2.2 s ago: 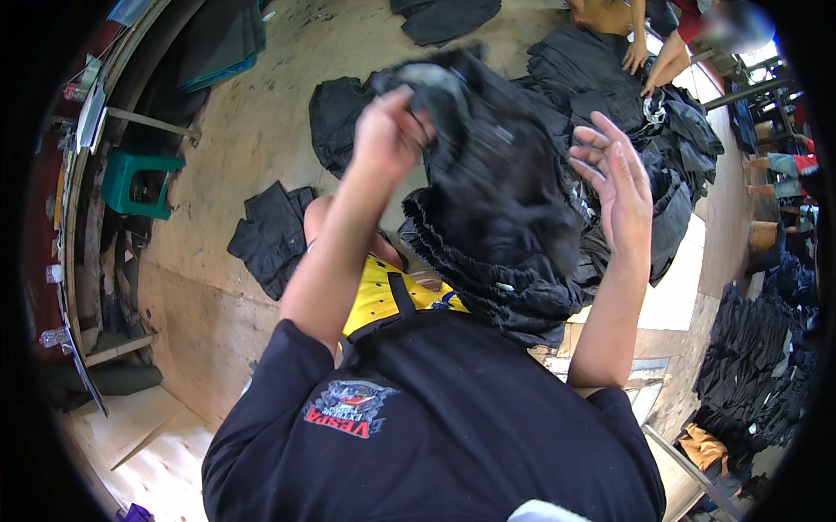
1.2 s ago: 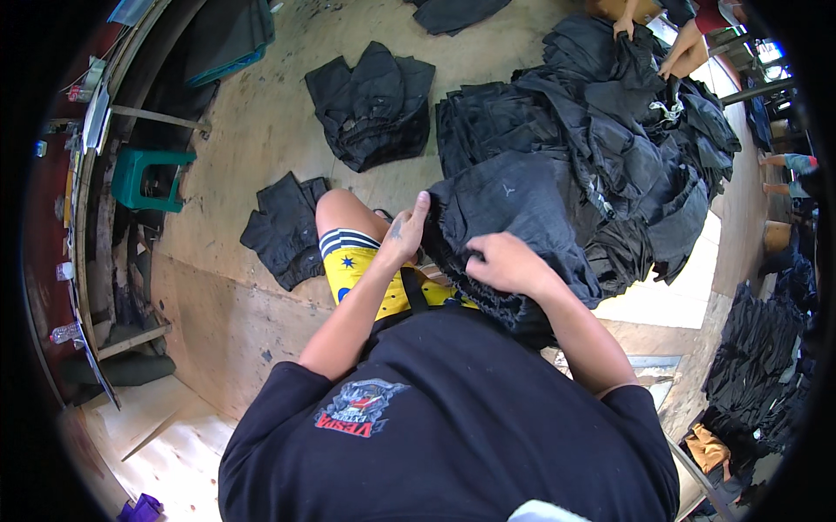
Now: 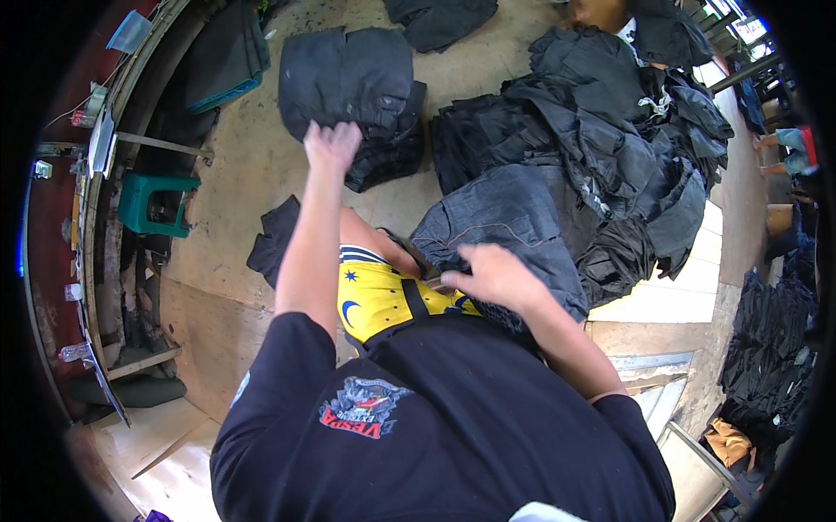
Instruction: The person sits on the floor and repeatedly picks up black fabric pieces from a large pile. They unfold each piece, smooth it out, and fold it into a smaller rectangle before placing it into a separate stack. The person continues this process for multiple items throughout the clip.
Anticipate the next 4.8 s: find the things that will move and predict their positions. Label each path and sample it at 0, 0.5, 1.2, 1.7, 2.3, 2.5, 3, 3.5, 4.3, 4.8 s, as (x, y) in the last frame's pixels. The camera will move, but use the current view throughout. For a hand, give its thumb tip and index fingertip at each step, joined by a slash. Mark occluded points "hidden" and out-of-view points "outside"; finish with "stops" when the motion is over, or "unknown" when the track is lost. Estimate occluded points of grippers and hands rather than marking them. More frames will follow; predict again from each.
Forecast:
black shorts: (346, 81) (355, 124) (355, 124) hidden hidden hidden hidden hidden hidden hidden
black shorts: (503, 228) (491, 230) (546, 208) (408, 72) (360, 122) (360, 122) (360, 122) hidden hidden hidden
black shorts: hidden hidden hidden (505, 227) (509, 230) (505, 244) (532, 227) (424, 77) (361, 120) (361, 120)
left hand: (310, 123)/(331, 120) (442, 216)/(436, 214) (495, 195)/(486, 179) (343, 37)/(368, 27) (435, 223)/(438, 237) (459, 211)/(462, 214) (494, 192)/(493, 193) (349, 33)/(366, 27) (333, 219)/(319, 209) (323, 215)/(316, 206)
right hand: (448, 276)/(467, 261) (505, 206)/(491, 205) (602, 175)/(584, 158) (470, 253)/(463, 228) (482, 250)/(491, 252) (517, 211)/(515, 219) (555, 196)/(545, 189) (600, 205)/(598, 186) (525, 219)/(552, 205) (526, 202)/(561, 181)

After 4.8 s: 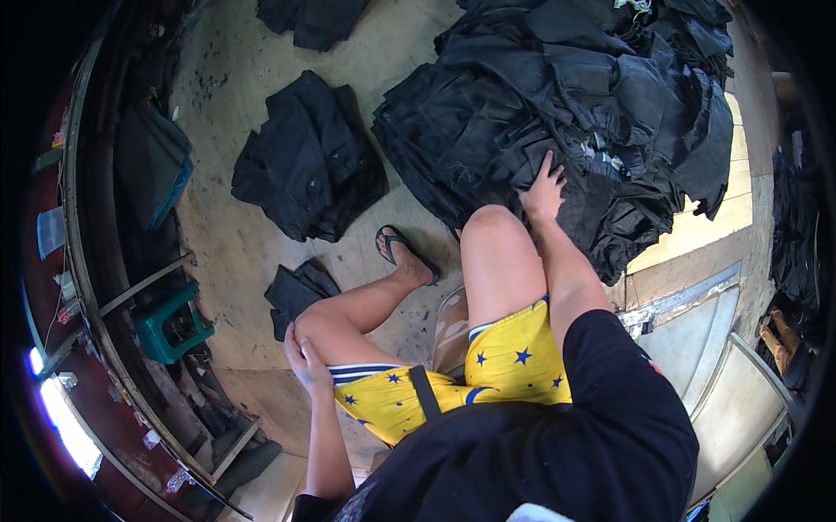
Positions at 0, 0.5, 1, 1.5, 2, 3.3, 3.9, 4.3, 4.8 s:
bundle of black shorts: (575, 117) (618, 128) (662, 182) (528, 344) (501, 433) stops
black shorts: hidden hidden hidden (490, 395) (459, 505) (271, 349) (285, 470) stops
black shorts: hidden hidden hidden hidden hidden (480, 310) (478, 325) (470, 348) (421, 408)
left hand: (303, 338)/(293, 324) (305, 336)/(293, 323) (329, 307)/(293, 281) (456, 367)/(446, 334) (446, 348)/(441, 329) (252, 385)/(254, 370) (347, 333)/(336, 306) (423, 359)/(411, 306) (388, 349)/(414, 327)
right hand: (519, 190)/(554, 150) (653, 194)/(668, 178) (792, 326)/(804, 271) (621, 279)/(595, 272) (567, 353)/(568, 305) (487, 358)/(496, 314) (528, 315)/(539, 297) (537, 324)/(545, 307) (440, 444)/(431, 421)

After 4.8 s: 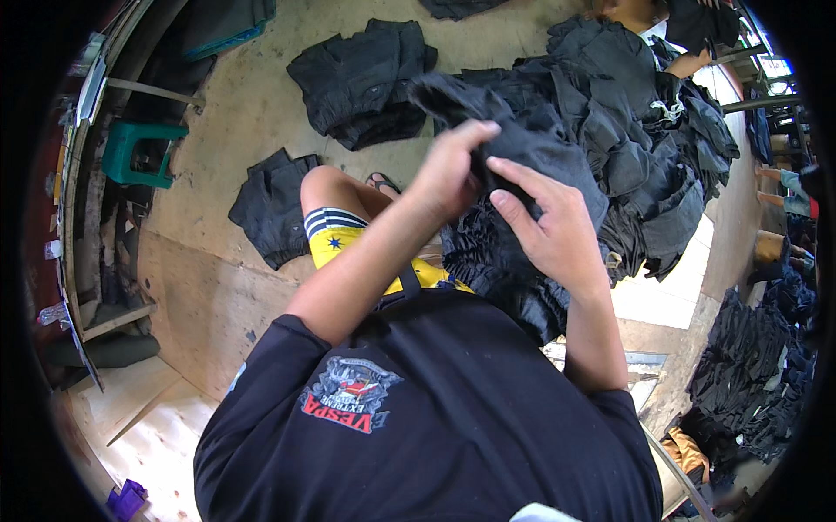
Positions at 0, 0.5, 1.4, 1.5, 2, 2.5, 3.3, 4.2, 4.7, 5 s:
black shorts: (516, 144) (366, 63) (370, 81) stops
black shorts: hidden (504, 167) (522, 172) (521, 172) (519, 165) (482, 179) hidden hidden hidden hidden
black shorts: hidden hidden hidden hidden hidden hidden (512, 153) (302, 133) (272, 206) (272, 206)
black shorts: hidden hidden hidden hidden hidden hidden hidden (511, 196) (519, 202) (518, 222)
left hand: (490, 121)/(503, 127) (338, 80)/(346, 84) (482, 140)/(483, 130) (481, 138)/(482, 128) (476, 124)/(470, 132) (436, 129)/(439, 124) (289, 194)/(279, 192) (236, 181)/(245, 171) (300, 179)/(292, 173) (502, 186)/(453, 130)
right hand: (509, 189)/(507, 170) (532, 195)/(536, 175) (563, 146)/(559, 146) (564, 145)/(560, 146) (563, 141)/(559, 144) (509, 153)/(480, 128) (531, 150)/(524, 154) (532, 249)/(537, 210) (561, 184)/(557, 170) (531, 167)/(531, 152)

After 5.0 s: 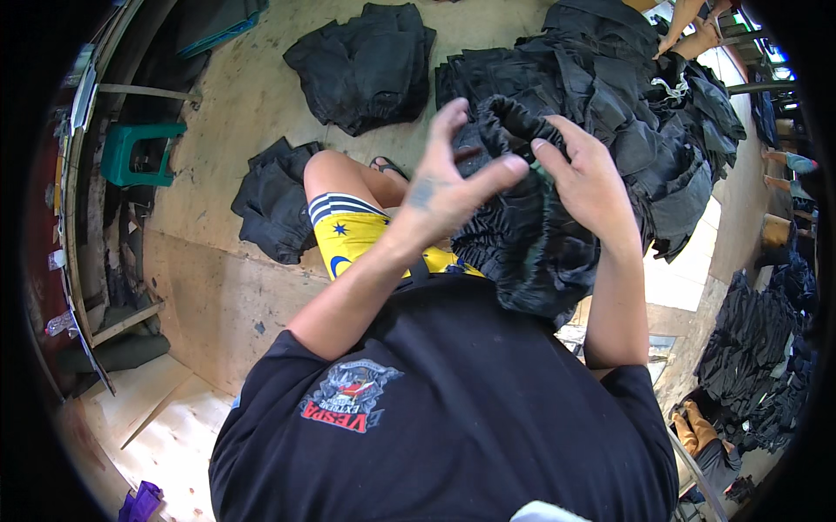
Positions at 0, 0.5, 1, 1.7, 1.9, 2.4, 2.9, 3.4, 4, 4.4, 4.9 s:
black shorts: (529, 202) (414, 142) (278, 195) (278, 195) (278, 195) hidden hidden hidden hidden hidden hidden
black shorts: hidden hidden (518, 173) (502, 156) (422, 131) (270, 197) stops
black shorts: hidden hidden hidden hidden hidden (511, 173) (505, 167) (412, 147) (330, 340) stops
black shorts: hidden hidden hidden hidden hidden hidden hidden hidden (511, 184) (533, 161) (515, 160)
left hand: (512, 165)/(458, 109) (314, 116)/(329, 113) (263, 232)/(267, 236) (497, 148)/(511, 148) (331, 109)/(343, 106) (270, 228)/(277, 237) (430, 155)/(426, 146) (336, 134)/(346, 131) (277, 257)/(283, 259) (318, 158)/(309, 147) (491, 154)/(469, 142)
right hand: (541, 145)/(539, 130) (603, 105)/(572, 84) (528, 222)/(535, 209) (498, 156)/(486, 146) (565, 130)/(552, 112) (521, 223)/(528, 214) (523, 129)/(533, 137) (412, 207)/(406, 172) (532, 208)/(541, 188) (575, 149)/(576, 155) (559, 147)/(556, 151)

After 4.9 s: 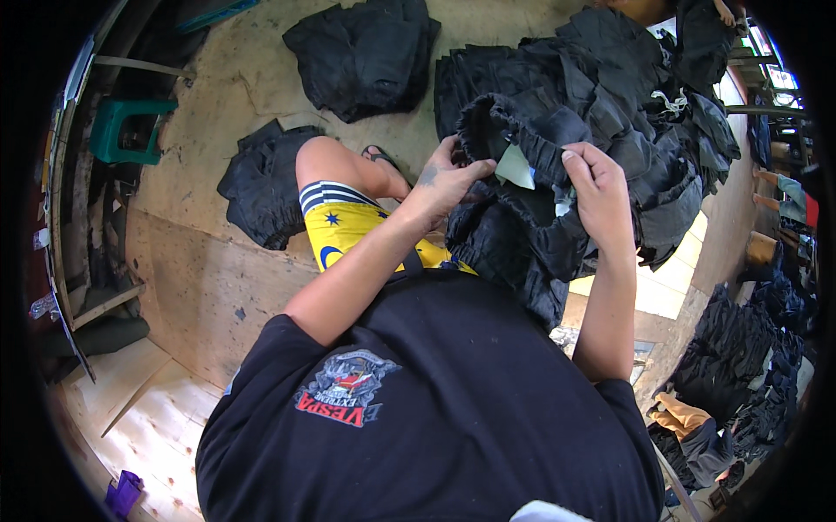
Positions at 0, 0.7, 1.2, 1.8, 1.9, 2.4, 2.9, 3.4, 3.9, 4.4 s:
black shorts: (522, 163) (317, 113) (278, 173) stops
black shorts: hidden (513, 219) (519, 180) (534, 200) (534, 193) (396, 47) (363, 52) stops
black shorts: hidden hidden hidden hidden hidden (529, 199) (529, 199) (529, 199) (561, 208) (577, 188)
left hand: (497, 155)/(473, 140) (239, 135)/(252, 125) (259, 191)/(260, 193) (516, 190)/(485, 140) (506, 185)/(477, 142) outside (348, 97)/(365, 97) (477, 199)/(454, 181) (503, 189)/(473, 126) (510, 147)/(478, 104)
right hand: (568, 154)/(563, 158) (531, 178)/(530, 161) (521, 206)/(531, 212) (562, 151)/(561, 144) (558, 147)/(558, 135) (567, 123)/(557, 101) (496, 250)/(515, 204) (524, 192)/(527, 187) (532, 185)/(530, 176) (574, 142)/(550, 138)

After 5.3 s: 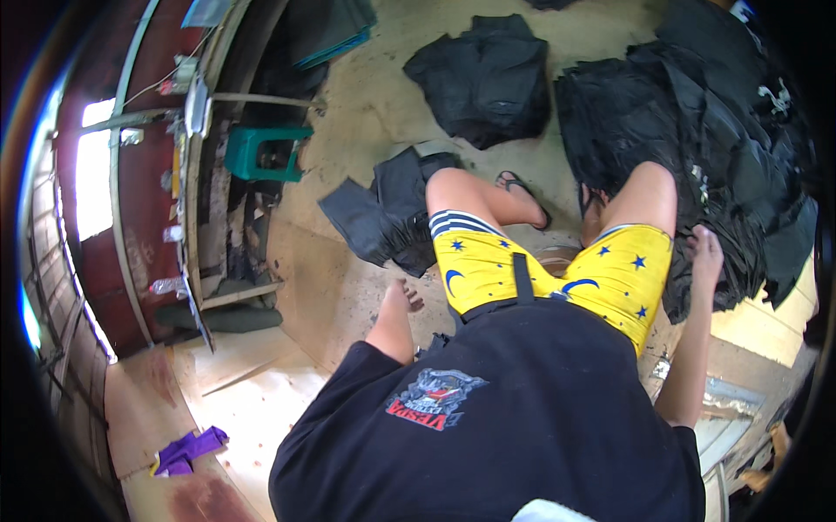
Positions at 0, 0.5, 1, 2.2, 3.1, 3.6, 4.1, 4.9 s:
black shorts: hidden hidden (694, 131) (723, 100) (615, 222) (616, 205) (622, 203) (564, 188)
left hand: (401, 279)/(408, 283) (409, 198)/(418, 209) (441, 179)/(419, 180) (452, 180)/(422, 169) (552, 222)/(550, 227) (587, 196)/(567, 153) (578, 201)/(566, 149) (558, 169)/(586, 185)
right hand: (703, 228)/(695, 225) (663, 232)/(666, 230) (675, 164)/(696, 122) (804, 184)/(799, 160) (600, 285)/(619, 270) (653, 178)/(648, 197) (683, 179)/(674, 184) (555, 258)/(554, 215)

